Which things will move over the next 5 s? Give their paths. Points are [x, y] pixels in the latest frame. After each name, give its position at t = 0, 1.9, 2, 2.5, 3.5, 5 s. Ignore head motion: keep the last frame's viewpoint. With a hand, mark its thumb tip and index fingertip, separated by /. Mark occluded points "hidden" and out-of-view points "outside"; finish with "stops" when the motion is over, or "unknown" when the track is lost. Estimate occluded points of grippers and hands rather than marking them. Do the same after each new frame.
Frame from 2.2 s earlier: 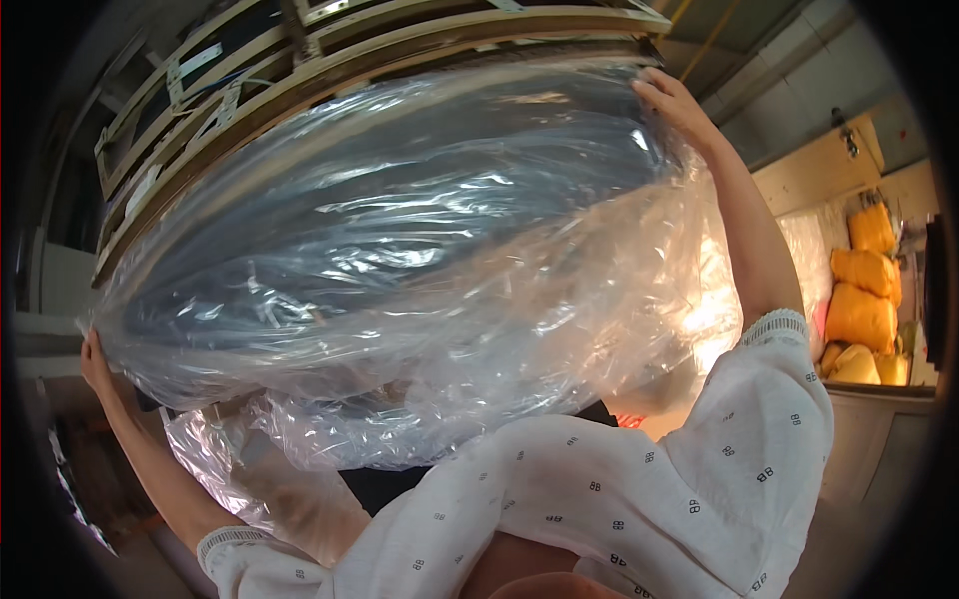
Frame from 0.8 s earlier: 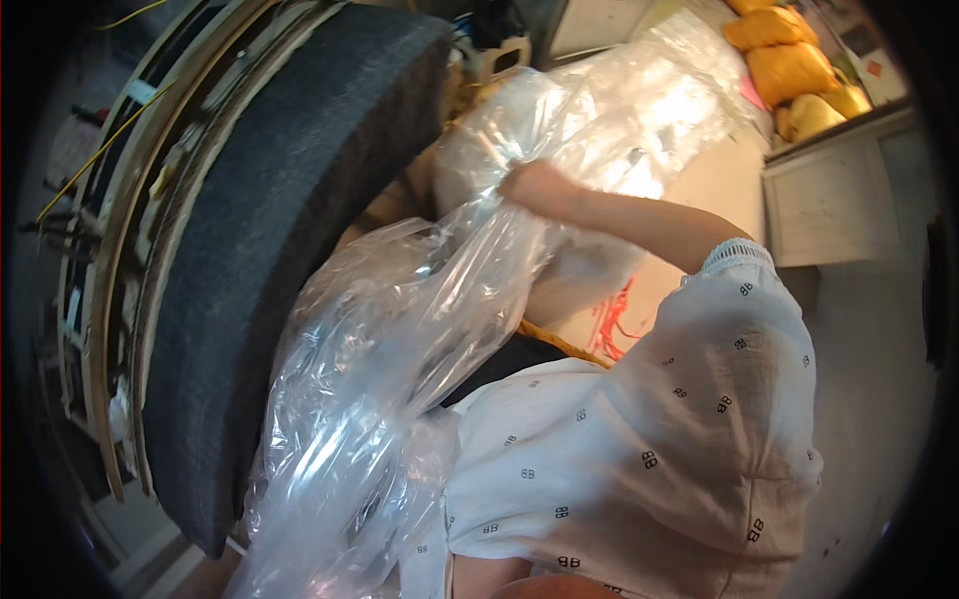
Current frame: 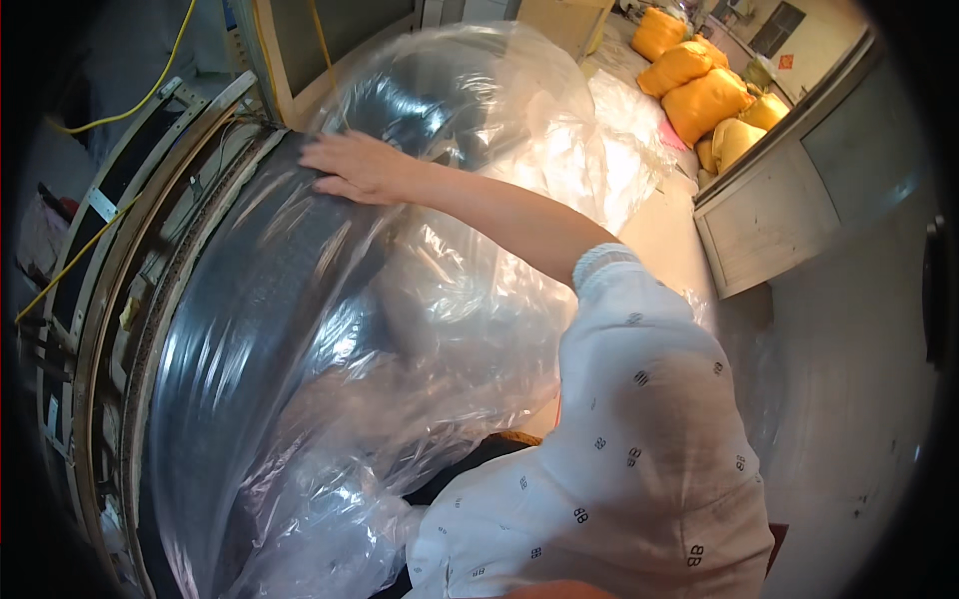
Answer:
large clear plastic sheet: [367, 307] [303, 592] [304, 545] [287, 475] [339, 429] [258, 474]
left hand: outside [158, 594]/[161, 598] outside outside outside unknown
right hand: [321, 172]/[309, 150] [723, 158]/[645, 94] [584, 206]/[552, 192] [429, 5]/outside [359, 296]/[358, 266] [240, 94]/[241, 99]

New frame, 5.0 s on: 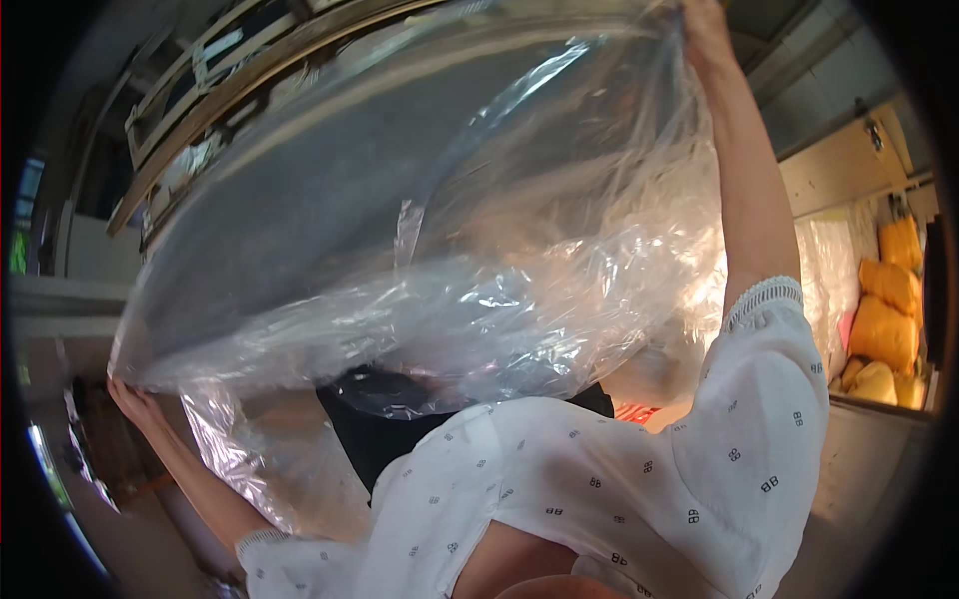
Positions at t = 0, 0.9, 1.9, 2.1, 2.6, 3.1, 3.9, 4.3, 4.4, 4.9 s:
large clear plastic sheet: [435, 232] [418, 204] [424, 231] [489, 245] [531, 303] [593, 322] [459, 238] [393, 259] [418, 253] [343, 294]
left hand: [117, 366]/[118, 360] [139, 248]/[139, 252] [97, 362]/[92, 360] [224, 174]/[217, 154] [368, 242]/[369, 244] [129, 324]/[122, 318] [166, 291]/[169, 287] [176, 238]/[174, 242] [174, 242]/[173, 248] [179, 229]/[177, 234]
right hand: outside [637, 21]/[657, 25] [595, 71]/[605, 84] [603, 100]/[619, 111] [687, 305]/[691, 301] [774, 279]/[776, 280] [669, 67]/[669, 51] [618, 17]/[626, 1] [490, 53]/[483, 25] [181, 260]/[191, 247]

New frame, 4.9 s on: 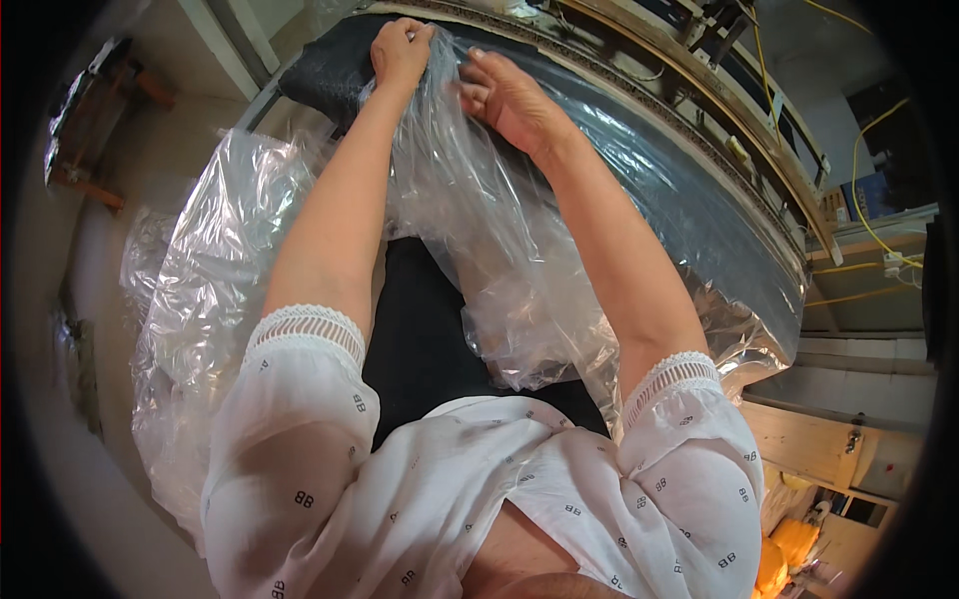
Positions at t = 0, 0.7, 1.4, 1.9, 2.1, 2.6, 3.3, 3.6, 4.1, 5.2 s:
large clear plastic sheet: [524, 232] [663, 301] [630, 278] [626, 262] [626, 268] [625, 279] [601, 236] [605, 236] [618, 231] [669, 324]
left hand: [427, 29]/[415, 30] [383, 23]/[369, 23] [338, 51]/[324, 50] [296, 54]/[291, 51] [209, 81]/[206, 75] [212, 147]/[212, 140] outside outside/[360, 8] [371, 8]/[366, 14] [629, 158]/[638, 150]
right hand: [474, 60]/[460, 59] [842, 406]/[843, 395] [761, 268]/[775, 275] [758, 233]/[760, 235] [752, 234]/[753, 237] [767, 220]/[769, 214] [780, 229]/[781, 231] [783, 232]/[793, 246] [803, 239]/[799, 244] [740, 287]/[749, 267]

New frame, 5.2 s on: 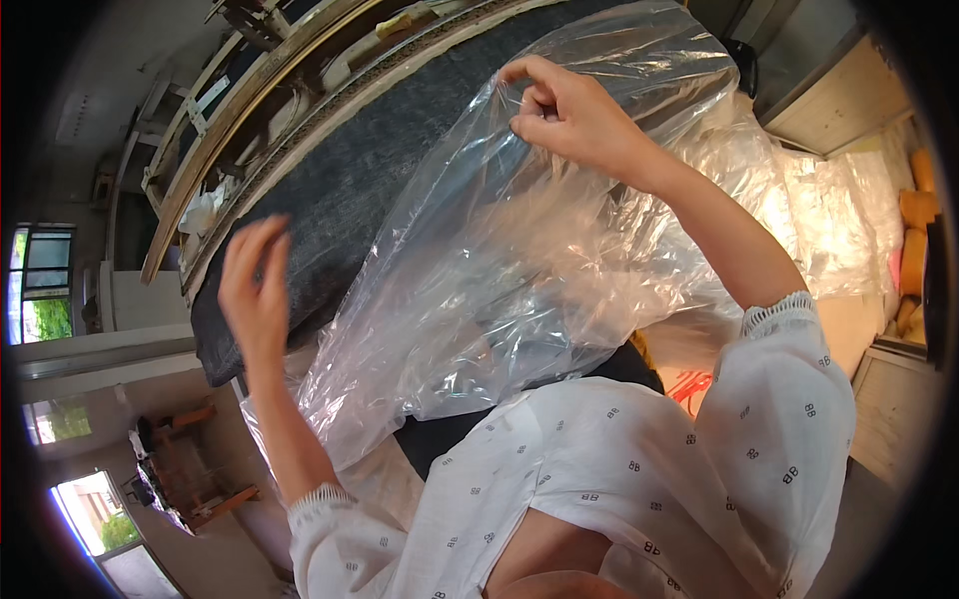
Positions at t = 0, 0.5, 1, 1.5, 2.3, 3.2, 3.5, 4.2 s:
large clear plastic sheet: [494, 262] [540, 207] [515, 186] [485, 202] [484, 201] [413, 285] [367, 299] [485, 269]
left hand: [282, 248]/[281, 231] [479, 90]/[480, 83] [201, 299]/[207, 293] [197, 372]/[200, 375] [194, 355]/[191, 360] [189, 321]/[187, 324] [193, 319]/[193, 323] [192, 310]/[190, 311]
right hand: [526, 121]/[512, 88] [554, 102]/[508, 94] [632, 37]/[634, 15] [663, 8]/outside [650, 5]/outside [481, 380]/[476, 357] [636, 43]/[564, 57] [890, 149]/[881, 133]

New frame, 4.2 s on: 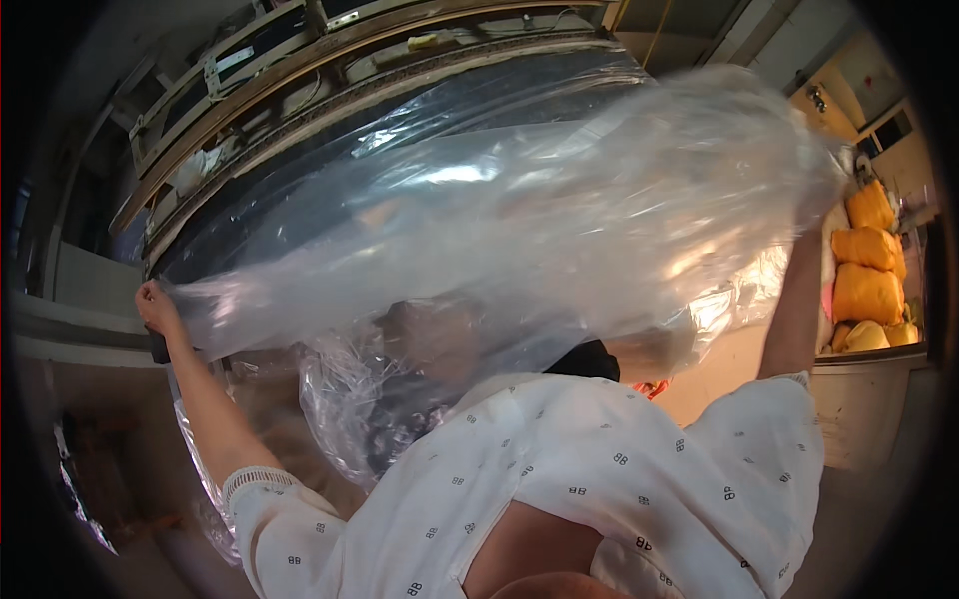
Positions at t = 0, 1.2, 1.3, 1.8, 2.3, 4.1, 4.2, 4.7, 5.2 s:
large clear plastic sheet: [487, 232] [418, 276] [418, 288] [434, 274] [428, 265] [406, 227] [390, 236] [414, 216] [412, 203]
left hand: [153, 277]/[150, 278] [146, 308]/[142, 310] [145, 306]/[141, 308] [146, 306]/[141, 307] [146, 307]/[142, 307] [135, 432]/[136, 423] [115, 355]/[117, 349] [145, 255]/[143, 258] [135, 270]/[141, 270]
right hand: [809, 166]/[802, 157] [584, 188]/[597, 164] [570, 223]/[588, 195] [593, 210]/[587, 212] [598, 210]/[595, 212] outside outside/[579, 2] [575, 33]/[580, 34] [587, 26]/[601, 30]

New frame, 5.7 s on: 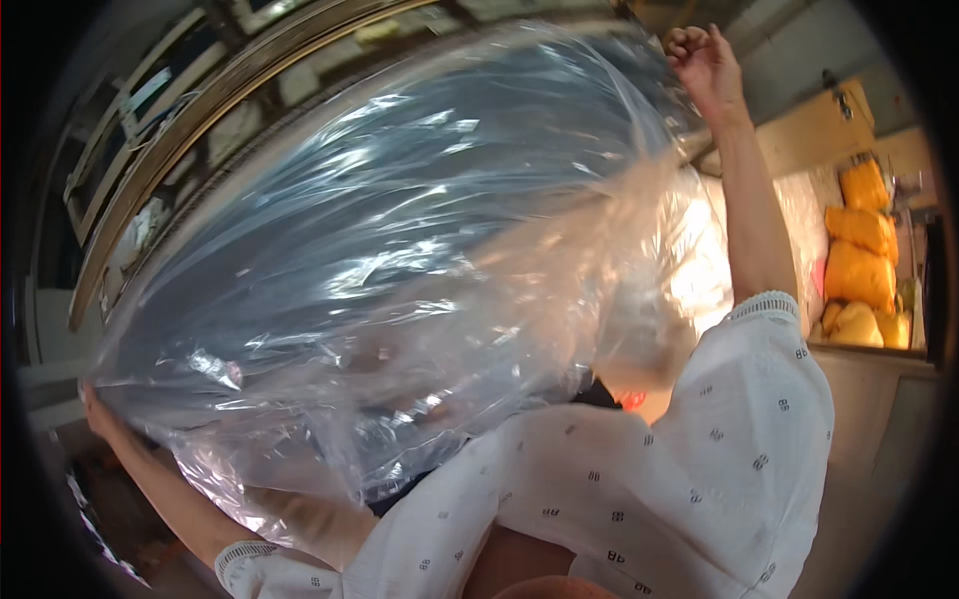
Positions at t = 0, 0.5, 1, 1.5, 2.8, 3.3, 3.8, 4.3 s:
large clear plastic sheet: [397, 270] [436, 311] [468, 319] [504, 265] [388, 372] [377, 394] [328, 361] [323, 284]
left hand: [88, 390]/[93, 391] [143, 309]/[135, 295] [288, 199]/[278, 199] [283, 212]/[279, 215] [260, 528]/[263, 530] [317, 561]/[313, 564] [207, 515]/[205, 504] [122, 313]/[126, 309]
right hand: [706, 31]/[689, 43] [583, 354]/[573, 311] [586, 302]/[577, 284] [687, 143]/[682, 142] [408, 108]/[411, 101] [327, 161]/[347, 143] [303, 68]/[300, 70] [431, 30]/[438, 27]

